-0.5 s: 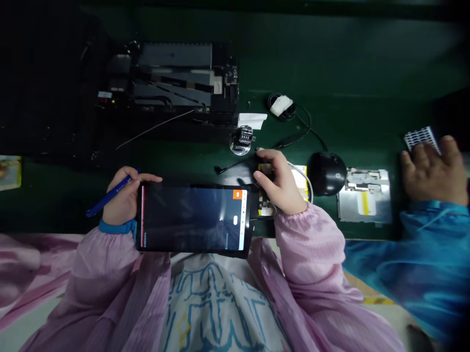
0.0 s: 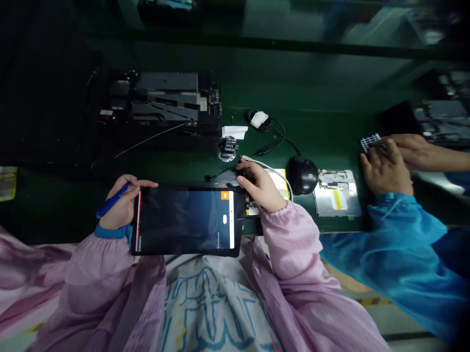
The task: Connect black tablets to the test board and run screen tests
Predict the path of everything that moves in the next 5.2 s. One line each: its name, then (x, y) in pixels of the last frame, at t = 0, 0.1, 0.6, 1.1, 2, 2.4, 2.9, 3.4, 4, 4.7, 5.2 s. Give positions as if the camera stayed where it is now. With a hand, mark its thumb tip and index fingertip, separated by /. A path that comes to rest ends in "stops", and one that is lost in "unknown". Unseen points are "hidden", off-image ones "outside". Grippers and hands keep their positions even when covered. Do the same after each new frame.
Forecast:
blue pen: (114, 199) (114, 199) (123, 200) (124, 200) (123, 199) (121, 199) (120, 199) (120, 199) (119, 199) (132, 202) (120, 216)
left hand: (141, 186)/(135, 184) (143, 187)/(136, 184) (148, 188)/(139, 183) (146, 187)/(139, 185) (147, 186)/(138, 184) (146, 185)/(138, 183) (144, 184)/(137, 183) (142, 184)/(136, 184) (142, 184)/(137, 184) (149, 190)/(140, 188) (139, 198)/(118, 201)
right hand: (237, 177)/(237, 167) (236, 177)/(236, 167) (236, 177)/(235, 166) (236, 178)/(235, 167) (257, 198)/(275, 169) (257, 187)/(270, 166) (260, 189)/(256, 176) (251, 192)/(247, 190) (254, 196)/(247, 194) (260, 203)/(253, 196) (235, 220)/(242, 219)

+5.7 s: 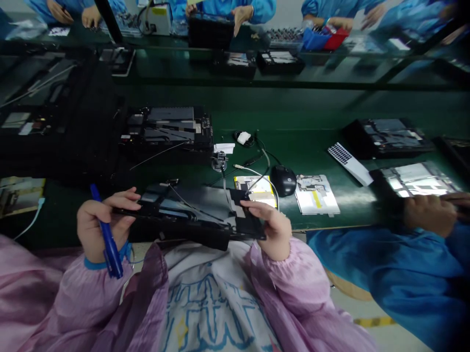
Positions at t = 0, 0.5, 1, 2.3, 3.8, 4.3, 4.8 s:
black tablet screen assembly: (191, 212) (195, 211) (198, 209) (197, 200) (254, 100) (186, 92) (162, 91)
black tablet screen assembly: (167, 126) (167, 126) (167, 126) (167, 126) (167, 126) (167, 126) (178, 162)
blue pen: (106, 233) (141, 225) (137, 222) (184, 223) (122, 198) (141, 200) (142, 202)
left hand: (138, 215)/(108, 217) (153, 214)/(142, 218) (146, 213)/(164, 220) (207, 225)/(202, 227) (135, 193)/(140, 195) (158, 193)/(157, 199) (160, 196)/(157, 201)
right hand: (250, 217)/(245, 216) (236, 240)/(226, 225) (210, 220)/(203, 214) (218, 208)/(214, 208) (295, 133)/(306, 120) (218, 96)/(220, 97) unknown

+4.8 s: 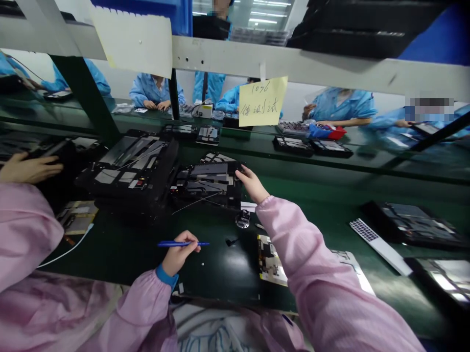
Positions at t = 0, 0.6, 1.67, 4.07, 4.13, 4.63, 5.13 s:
black tablet screen assembly: (213, 212) (224, 272) (210, 270) (229, 269) (233, 265) (223, 264) (212, 261)
blue pen: (183, 243) (157, 253) (168, 267) (157, 324) (158, 309) (161, 242) (177, 239)
left hand: (199, 241)/(194, 245) (176, 240)/(171, 243) (181, 252)/(174, 255) (205, 292)/(205, 283) unknown

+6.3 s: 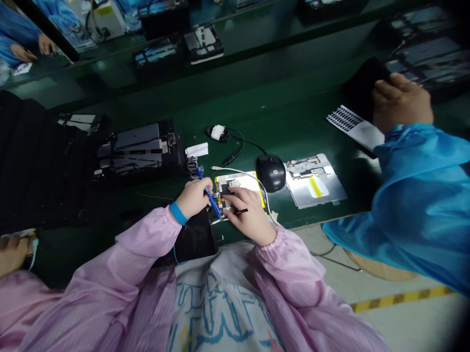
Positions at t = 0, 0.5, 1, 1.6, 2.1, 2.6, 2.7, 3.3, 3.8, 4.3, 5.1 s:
black tablet screen assembly: (189, 237) (189, 237) (189, 237) (189, 237) (189, 237) (189, 237) (189, 237) (189, 237) (189, 237) (166, 237) (163, 243)
blue pen: (209, 194) (210, 195) (212, 196) (220, 216) (209, 204) (209, 203) (209, 203) (211, 202) (207, 205) (114, 236) (114, 233)
left hand: (207, 194)/(210, 195) (208, 195)/(212, 197) (212, 194)/(213, 195) (232, 212)/(221, 213) (213, 201)/(209, 202) (212, 201)/(210, 202) (212, 201)/(211, 202) (211, 201)/(213, 201) (213, 203)/(205, 202) (126, 226)/(116, 228) (118, 224)/(111, 228)
right hand: (225, 209)/(223, 198) (223, 211)/(221, 197) (217, 214)/(217, 197) (235, 212)/(232, 213) (230, 208)/(224, 202) (228, 211)/(224, 201) (227, 211)/(222, 201) (227, 211)/(222, 202) (230, 212)/(221, 200) (230, 198)/(229, 192) (222, 205)/(220, 191)

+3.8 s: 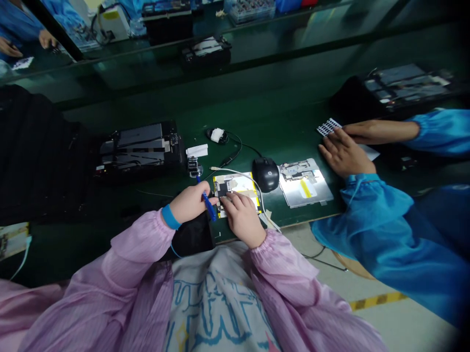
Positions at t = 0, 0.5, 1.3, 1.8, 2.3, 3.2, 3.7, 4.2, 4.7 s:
black tablet screen assembly: (187, 237) (166, 232) (167, 235) (166, 239) (169, 238) (163, 238) (163, 237) (169, 234) (173, 236)
blue pen: (207, 201) (114, 229) (114, 227) (109, 232) (114, 230) (106, 235) (101, 237) (101, 237) (107, 236)
left hand: (213, 199)/(205, 198) (127, 220)/(116, 222) (119, 218)/(111, 222) (117, 218)/(108, 224) (121, 217)/(111, 224) (110, 218)/(108, 227) (109, 219)/(104, 227) (117, 219)/(105, 224) (124, 219)/(108, 223)
right hand: (227, 209)/(220, 198) (228, 196)/(227, 190) (220, 201)/(219, 188) (175, 246)/(177, 219) (163, 268)/(144, 264) (129, 214)/(131, 212) (144, 228)/(146, 231) (209, 198)/(210, 200) (178, 267)/(168, 266)

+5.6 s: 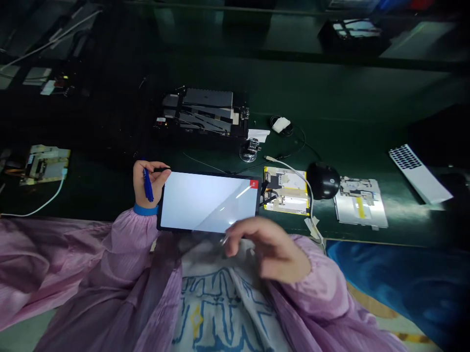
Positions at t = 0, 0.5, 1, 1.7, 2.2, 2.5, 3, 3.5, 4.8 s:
left hand: (170, 172)/(152, 169) (171, 170)/(154, 170) (167, 168)/(154, 172) (161, 167)/(154, 173) (151, 164)/(154, 171) (153, 163)/(155, 170) (155, 162)/(156, 170) stops
right hand: (262, 276)/(231, 232) (371, 141)/(338, 157) (339, 119)/(291, 146) (222, 211)/(218, 193) (224, 223)/(218, 225) (258, 221)/(255, 219) (251, 226)/(250, 197) (251, 226)/(253, 196) (224, 234)/(221, 221)

